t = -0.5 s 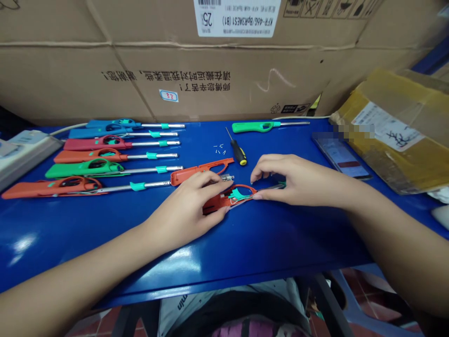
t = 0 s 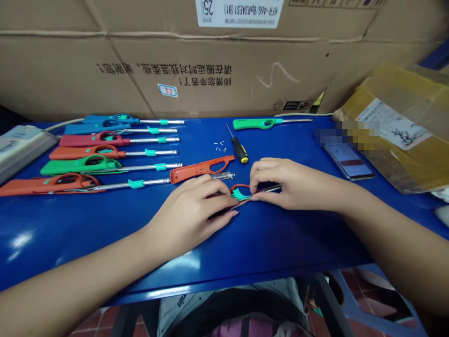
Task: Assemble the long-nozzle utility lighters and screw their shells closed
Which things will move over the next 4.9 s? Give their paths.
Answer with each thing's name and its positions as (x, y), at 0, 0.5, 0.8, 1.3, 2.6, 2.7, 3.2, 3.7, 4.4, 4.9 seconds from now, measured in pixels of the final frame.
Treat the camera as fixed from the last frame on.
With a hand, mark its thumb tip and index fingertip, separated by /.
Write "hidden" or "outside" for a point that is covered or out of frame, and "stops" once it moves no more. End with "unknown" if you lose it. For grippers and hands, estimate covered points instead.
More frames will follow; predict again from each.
clear fuel tank: (220, 177) (220, 177) (220, 177) (220, 177) (220, 177) (220, 177) (220, 177) (218, 179) (225, 173) (227, 185)
left hand: (234, 210)/(240, 205) (231, 203)/(234, 203) (230, 201)/(231, 201) (229, 201)/(229, 204) (229, 204)/(232, 205) (229, 201)/(231, 204) (211, 175)/(208, 163) (211, 182)/(211, 178) (216, 180)/(220, 174) (218, 196)/(228, 189)
right hand: (255, 197)/(255, 199) (256, 195)/(256, 199) (252, 196)/(255, 199) (246, 197)/(247, 200) (243, 195)/(243, 192) (242, 196)/(238, 196) (245, 199)/(244, 201) (245, 198)/(245, 201) (243, 184)/(243, 186) (248, 180)/(244, 186)

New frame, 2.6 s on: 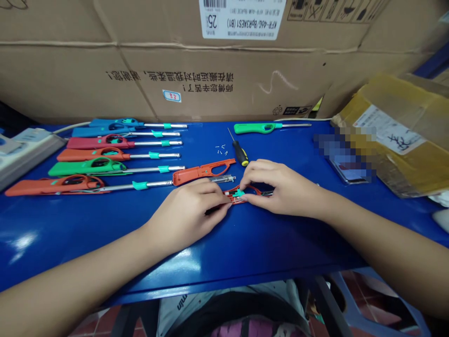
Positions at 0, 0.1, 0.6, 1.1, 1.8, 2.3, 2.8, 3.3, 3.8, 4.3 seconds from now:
clear fuel tank: (221, 180) (221, 180) (221, 180) (220, 181) (227, 176) (228, 187) (223, 192) (222, 200) stops
left hand: (230, 206)/(233, 207) (230, 203)/(232, 205) (212, 177)/(210, 166) (213, 184)/(212, 181) (218, 183)/(222, 177) (220, 197)/(229, 191) (216, 202)/(223, 197) (219, 206)/(225, 205) (220, 208)/(228, 206) (221, 209)/(230, 205)
right hand: (244, 197)/(243, 195) (243, 198)/(239, 198) (245, 201)/(244, 203) (245, 200)/(245, 203) (244, 187)/(244, 188) (248, 183)/(244, 189) (249, 197)/(246, 198) stops

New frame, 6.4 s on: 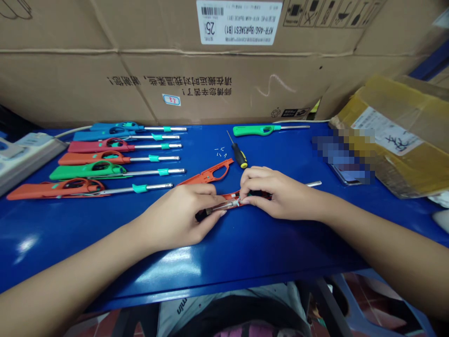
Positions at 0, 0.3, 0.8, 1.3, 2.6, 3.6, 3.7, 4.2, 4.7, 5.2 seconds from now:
left hand: (224, 212)/(236, 208) (223, 213)/(236, 207) (226, 209)/(234, 202) (227, 208)/(238, 200) (228, 209)/(240, 201) (228, 208)/(240, 199) (228, 208)/(240, 199) (226, 206)/(235, 197) (229, 206)/(236, 196) (228, 217)/(229, 190)

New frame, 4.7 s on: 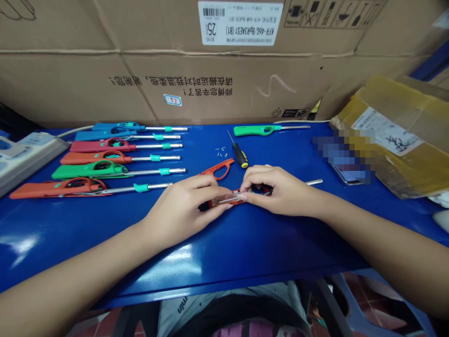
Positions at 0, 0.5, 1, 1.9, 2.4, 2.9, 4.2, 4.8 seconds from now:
left hand: (230, 206)/(237, 196) (228, 216)/(230, 190) (227, 211)/(234, 197) (225, 200)/(236, 199) (226, 201)/(235, 199) (226, 202)/(235, 199) (222, 200)/(231, 196) (217, 203)/(237, 199)
right hand: (239, 199)/(243, 201) (244, 196)/(246, 199) (241, 195)/(245, 201) (244, 193)/(242, 193) (238, 203)/(236, 195) (240, 201)/(237, 197) (255, 199)/(247, 190) (249, 195)/(247, 188)

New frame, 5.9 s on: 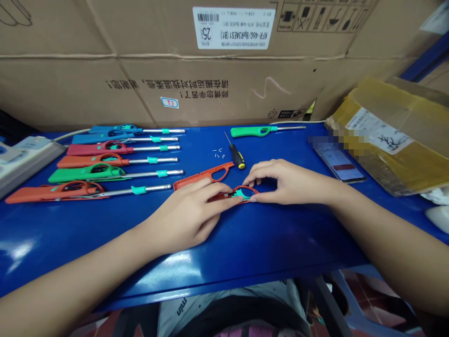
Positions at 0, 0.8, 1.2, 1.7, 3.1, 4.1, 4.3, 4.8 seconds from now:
right hand: (250, 201)/(243, 192) (249, 199)/(244, 193) (249, 199)/(243, 192) (249, 197)/(243, 192) (248, 198)/(242, 192) (249, 197)/(241, 193) (254, 196)/(247, 189) (264, 197)/(268, 194)

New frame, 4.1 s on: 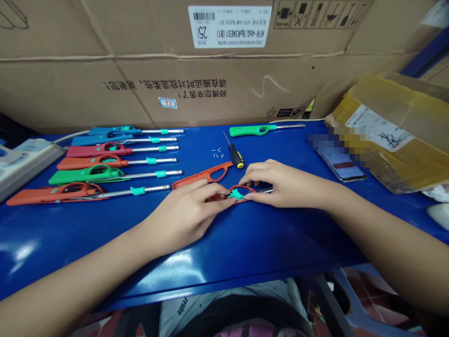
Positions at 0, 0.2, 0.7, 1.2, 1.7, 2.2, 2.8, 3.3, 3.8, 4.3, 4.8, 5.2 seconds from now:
orange lighter shell cover: (203, 174) (203, 174) (203, 174) (203, 177) (198, 164) (231, 185) (231, 189) (230, 192) (229, 195) stops
left hand: (221, 207)/(240, 202) (220, 207)/(240, 201) (221, 208)/(239, 203) (205, 184)/(202, 168) (193, 173)/(189, 181) (223, 199)/(220, 187) (225, 200)/(230, 182) (218, 204)/(217, 194) (214, 208)/(213, 199) (214, 208)/(211, 201) (215, 209)/(212, 202) (215, 209)/(215, 199)
right hand: (247, 197)/(240, 193) (253, 196)/(246, 189) (262, 196)/(266, 193) (263, 195)/(269, 194) (260, 195)/(262, 190) (251, 190)/(247, 185) (245, 197)/(236, 183) (247, 200)/(237, 187) (244, 202)/(234, 189) (242, 203)/(234, 190) (244, 202)/(237, 190) (245, 205)/(238, 189)

